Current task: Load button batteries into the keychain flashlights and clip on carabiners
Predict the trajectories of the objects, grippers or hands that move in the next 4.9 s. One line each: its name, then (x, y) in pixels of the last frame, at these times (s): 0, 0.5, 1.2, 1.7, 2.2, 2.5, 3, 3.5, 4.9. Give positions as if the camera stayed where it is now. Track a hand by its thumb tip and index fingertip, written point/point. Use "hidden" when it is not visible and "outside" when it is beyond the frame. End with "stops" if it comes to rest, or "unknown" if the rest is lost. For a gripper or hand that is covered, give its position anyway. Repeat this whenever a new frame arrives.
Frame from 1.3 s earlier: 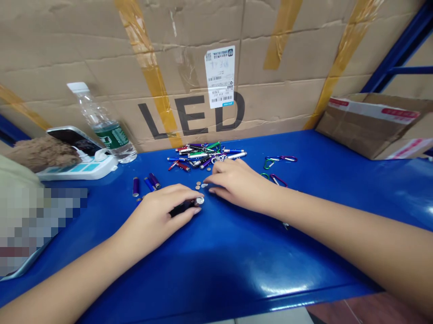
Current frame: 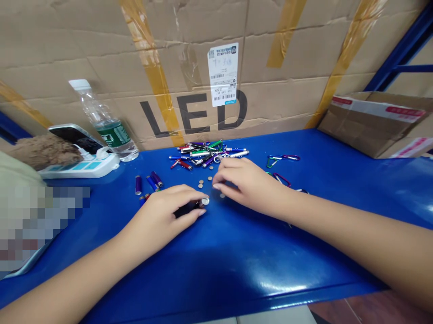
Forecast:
black keychain flashlight: (194, 205) (192, 205) (191, 203) (192, 204) (193, 204) (191, 205) (186, 202) (188, 202) (190, 205)
silver button battery: hidden hidden (229, 180) (226, 181) (204, 201) (202, 199) hidden hidden hidden
left hand: (202, 207)/(209, 201) (203, 207)/(207, 203) (201, 207)/(205, 199) (202, 209)/(208, 200) (201, 208)/(207, 202) (201, 208)/(207, 202) (197, 203)/(203, 194) (199, 204)/(204, 197) (202, 204)/(212, 196)
right hand: (215, 186)/(215, 188) (211, 205)/(203, 201) (234, 181)/(231, 179) (228, 181)/(226, 181) (210, 202)/(203, 194) (214, 204)/(204, 203) (260, 175)/(258, 177) (254, 183)/(249, 184) (215, 189)/(211, 189)

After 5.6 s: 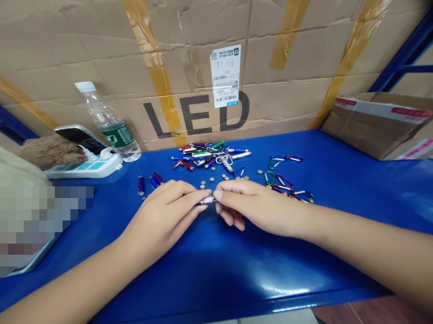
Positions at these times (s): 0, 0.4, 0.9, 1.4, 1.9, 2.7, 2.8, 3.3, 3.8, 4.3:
black keychain flashlight: (202, 202) (205, 203) (197, 202) (206, 203) (195, 203) (192, 207) (196, 208) (197, 211) (186, 198) (197, 206)
silver flashlight end cap: (212, 199) (214, 201) (212, 199) (217, 201) (211, 195) (200, 202) (204, 204) (209, 209) (193, 189) (205, 199)
black carabiner: hidden hidden hidden hidden hidden (228, 206) (225, 209) (215, 200) (205, 197) (214, 203)
left hand: (200, 205)/(212, 196) (199, 206)/(213, 196) (206, 204)/(214, 196) (202, 208)/(210, 195) (205, 211)/(208, 195) (209, 206)/(207, 204) (214, 211)/(213, 210) (215, 209)/(203, 219) (207, 191)/(200, 210) (211, 200)/(196, 222)
right hand: (213, 196)/(221, 212) (211, 189)/(222, 217) (216, 200)/(223, 204) (221, 193)/(237, 214) (314, 193)/(308, 190) (237, 202)/(232, 204) (231, 208)/(225, 202) (216, 194)/(217, 181) (208, 207)/(212, 199) (214, 207)/(214, 200)

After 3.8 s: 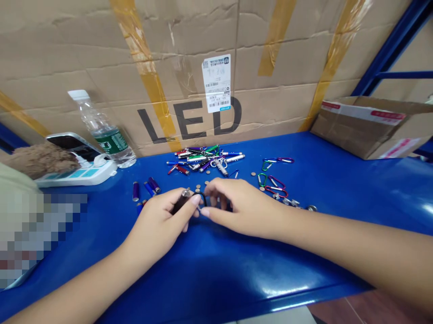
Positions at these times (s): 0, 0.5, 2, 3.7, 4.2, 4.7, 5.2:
black keychain flashlight: (181, 202) (191, 211) (178, 191) hidden hidden hidden hidden
green keychain flashlight: (158, 199) (158, 199) hidden (197, 208) (205, 205) (202, 209) (203, 209)
silver flashlight end cap: (187, 193) (199, 203) (187, 184) hidden hidden hidden hidden
black carabiner: (200, 201) (208, 207) (198, 183) hidden hidden hidden hidden
left hand: (201, 195)/(195, 214) (204, 204)/(190, 226) (191, 189)/(194, 181) (194, 210)/(206, 195) (204, 212)/(210, 207) stops
right hand: (202, 211)/(206, 203) (209, 211)/(209, 203) (221, 187)/(225, 185) unknown

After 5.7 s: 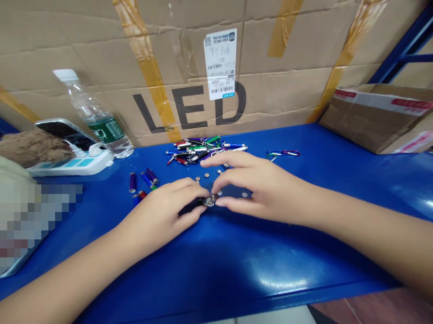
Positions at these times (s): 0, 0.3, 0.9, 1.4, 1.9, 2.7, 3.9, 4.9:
green keychain flashlight: (201, 202) (200, 201) (199, 199) (197, 201) (198, 200) (195, 192) (200, 203) (200, 197)
left hand: (203, 204)/(211, 201) (203, 205)/(209, 201) (201, 203)/(208, 200) (200, 203)/(207, 200) (200, 204)/(207, 201) (191, 195)/(205, 182) (192, 199)/(201, 198) (202, 201)/(207, 198)
right hand: (220, 199)/(216, 195) (216, 203)/(210, 196) (230, 184)/(224, 186) (222, 200)/(212, 201) (225, 198)/(213, 201) (225, 187)/(211, 181) (215, 202)/(214, 204) (212, 199)/(209, 196)

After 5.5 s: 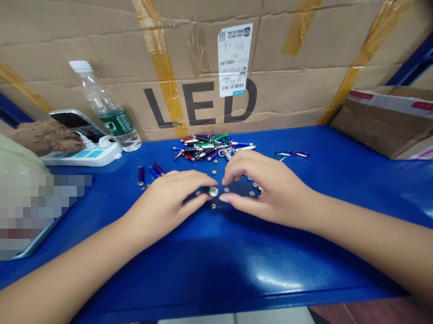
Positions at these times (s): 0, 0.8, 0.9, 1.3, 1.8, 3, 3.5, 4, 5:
silver button battery: (226, 190) hidden hidden hidden hidden (227, 190) (229, 191) (216, 194) hidden
silver button battery: (213, 206) (220, 200) (222, 201) (223, 202) (218, 186) hidden hidden hidden hidden
right hand: (223, 194)/(222, 189) (224, 199)/(220, 202) (226, 198)/(223, 203) (226, 203)/(221, 199) (223, 186)/(219, 183) (228, 190)/(226, 186) (232, 189)/(230, 191) (218, 189)/(221, 192) (218, 214)/(215, 213)

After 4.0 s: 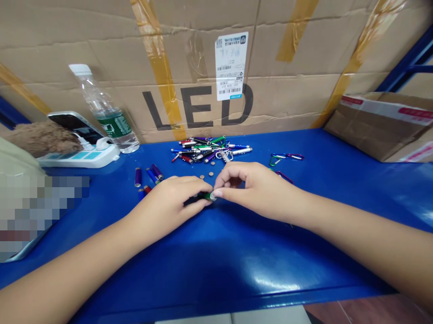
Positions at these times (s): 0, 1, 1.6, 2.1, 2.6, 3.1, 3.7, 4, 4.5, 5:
silver button battery: hidden (213, 214) (217, 213) (221, 214) (227, 208) (231, 205) (216, 196) (214, 195) (212, 191) (212, 191)
right hand: (215, 191)/(218, 194) (215, 216)/(212, 214) (221, 213)/(214, 212) (224, 213)/(221, 212) (230, 207)/(228, 208) (233, 202)/(233, 208) (218, 194)/(223, 199) (223, 192)/(217, 196) (247, 178)/(245, 178) (232, 179)/(231, 178)

